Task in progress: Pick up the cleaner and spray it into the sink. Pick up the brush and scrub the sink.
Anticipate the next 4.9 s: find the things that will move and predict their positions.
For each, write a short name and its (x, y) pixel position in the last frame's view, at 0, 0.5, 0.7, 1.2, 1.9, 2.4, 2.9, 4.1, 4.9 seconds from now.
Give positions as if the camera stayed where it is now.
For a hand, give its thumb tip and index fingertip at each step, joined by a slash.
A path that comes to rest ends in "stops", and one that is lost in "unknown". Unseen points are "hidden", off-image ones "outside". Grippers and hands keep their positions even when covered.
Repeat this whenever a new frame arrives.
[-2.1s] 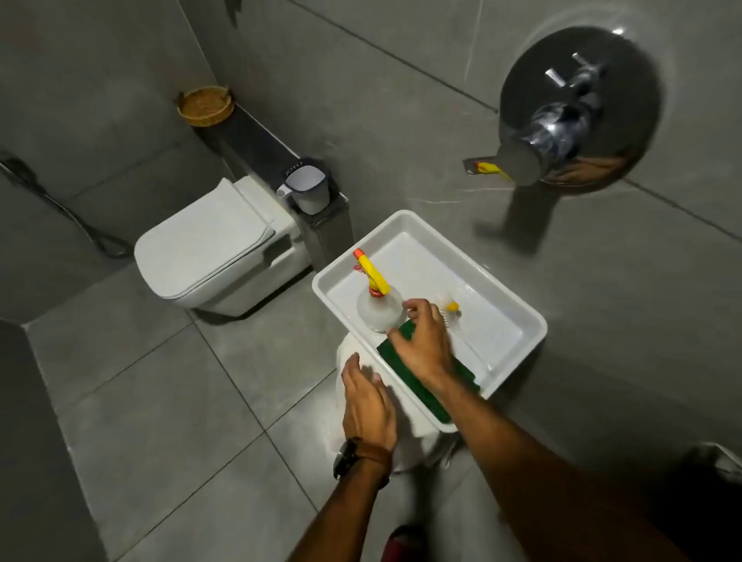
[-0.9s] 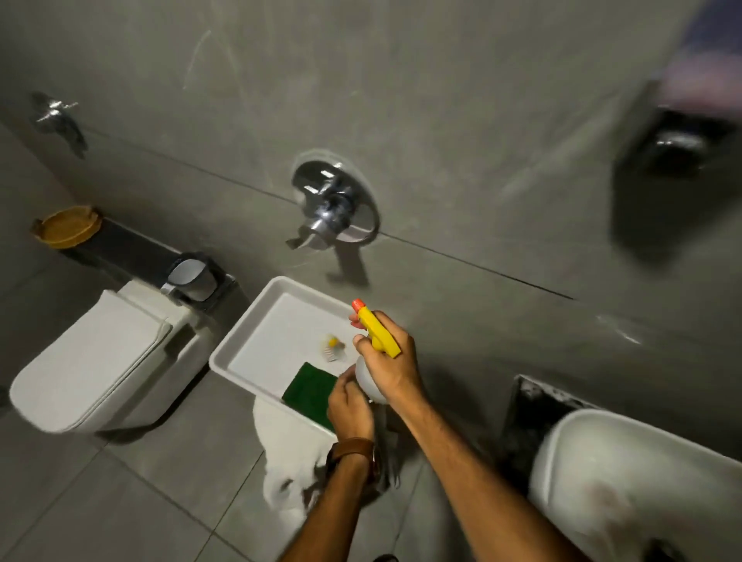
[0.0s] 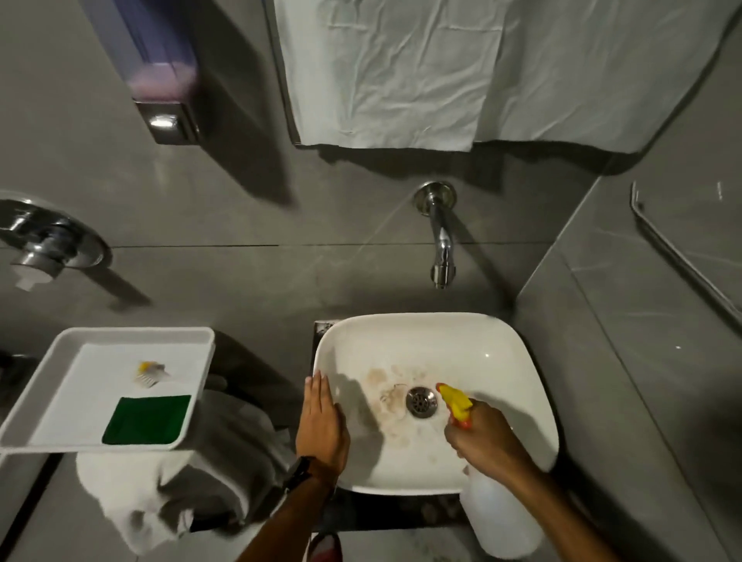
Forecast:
spray bottle with yellow trigger head: (490, 487) (466, 491) (492, 459) (573, 535) (464, 534) (453, 447) (534, 470) (207, 403) (81, 411)
left hand: (333, 404)/(319, 377) (332, 404)/(319, 377) (331, 405)/(319, 377) (329, 412)/(320, 380) (328, 410)/(317, 377) (328, 410)/(317, 377) (323, 419)/(309, 380) (112, 447)/(104, 443) (109, 444)/(89, 445)
right hand: (454, 434)/(443, 400) (429, 431)/(434, 435) (458, 397)/(458, 405) (515, 443)/(514, 437) (416, 438)/(423, 465) (416, 370)/(419, 383) (493, 392)/(489, 381) (116, 379)/(107, 363) (22, 418)/(12, 399)

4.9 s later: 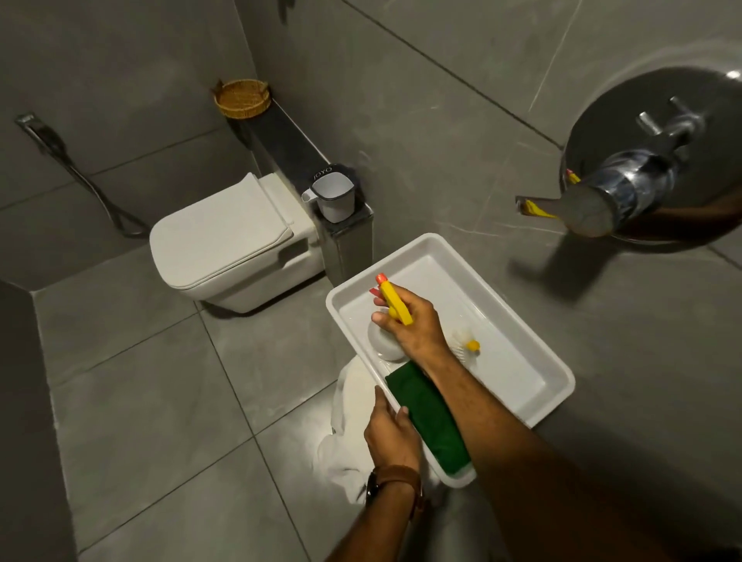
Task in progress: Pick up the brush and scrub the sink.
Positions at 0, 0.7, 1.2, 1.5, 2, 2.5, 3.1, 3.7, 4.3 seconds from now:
small white and yellow scrub brush: (467, 350) (479, 361) (674, 525) outside outside outside outside outside outside
left hand: (402, 410)/(384, 384) (409, 410)/(384, 390) outside outside outside outside outside outside outside
right hand: (375, 320)/(380, 290) (493, 398)/(494, 394) outside outside outside outside outside outside outside

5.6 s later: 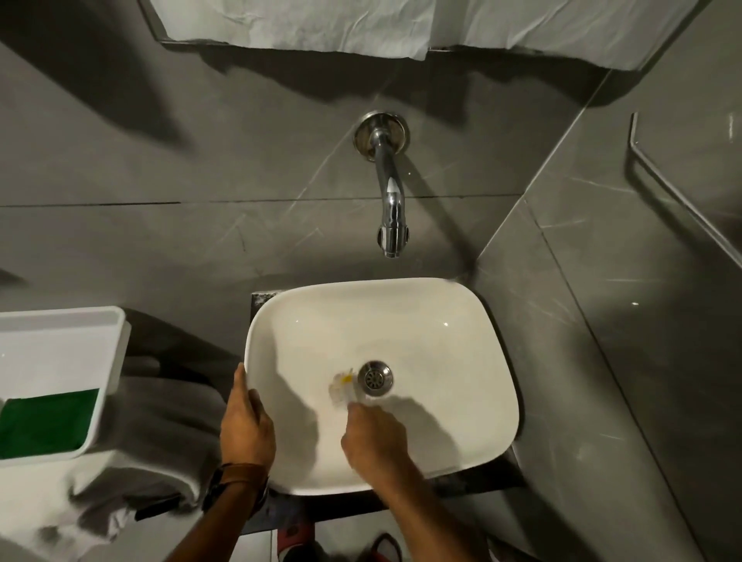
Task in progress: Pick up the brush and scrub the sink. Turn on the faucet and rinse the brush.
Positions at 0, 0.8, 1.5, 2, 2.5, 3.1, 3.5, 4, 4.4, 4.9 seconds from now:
small white and yellow scrub brush: (344, 390) (374, 396) (340, 320) (376, 375) (423, 407) (358, 324) (367, 326) (442, 364) (360, 414) (402, 349)
left hand: (257, 389)/(240, 363) (255, 391)/(237, 365) (257, 392)/(239, 364) (258, 391)/(240, 363) (257, 391)/(242, 363) (254, 392)/(242, 364) (254, 392)/(240, 364) (254, 394)/(239, 365) (291, 357)/(290, 342) (379, 241)/(389, 237)
right hand: (359, 427)/(355, 421) (378, 427)/(375, 424) (351, 354)/(342, 326) (382, 406)/(379, 401) (443, 424)/(442, 419) (367, 361)/(362, 336) (357, 362)/(361, 338) (444, 392)/(445, 375) (384, 451)/(384, 450) (428, 362)/(418, 377)

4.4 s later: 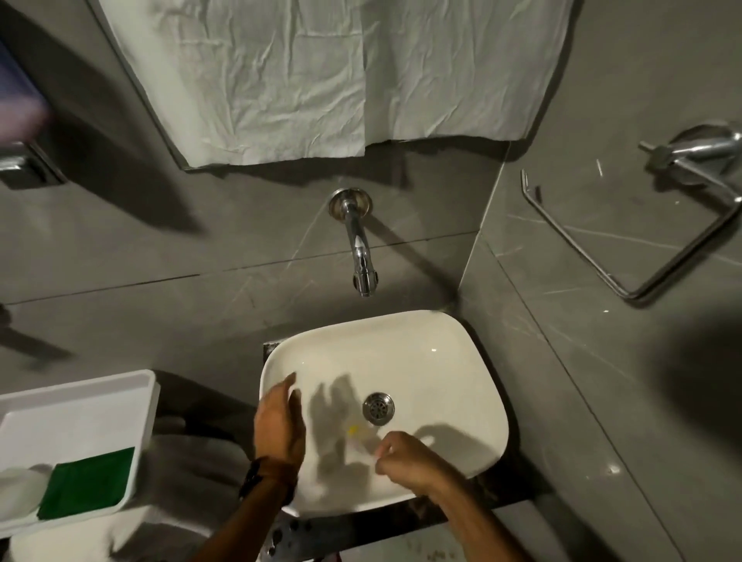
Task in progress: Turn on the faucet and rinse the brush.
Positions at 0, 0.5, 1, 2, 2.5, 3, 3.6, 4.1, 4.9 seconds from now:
small white and yellow scrub brush: (362, 438) (387, 373) (382, 354) (381, 330) (376, 327) (386, 320) (402, 417) (221, 399) (67, 441)
chrome faucet knob: (365, 280) (366, 282) (365, 280) (365, 282) (366, 282) (366, 279) (363, 280) (353, 270) hidden
left hand: (297, 392)/(296, 381) (356, 287)/(363, 282) (362, 266)/(356, 269) (373, 278)/(365, 268) (373, 279)/(363, 267) (387, 275)/(358, 272) (371, 285)/(355, 291) (140, 402)/(146, 391) (41, 508)/(0, 532)
right hand: (384, 468)/(386, 469) (410, 382)/(403, 396) (400, 363)/(394, 373) (411, 342)/(404, 347) (409, 339)/(401, 341) (408, 330)/(402, 332) (422, 421)/(423, 437) (249, 397)/(240, 400) (91, 439)/(86, 430)

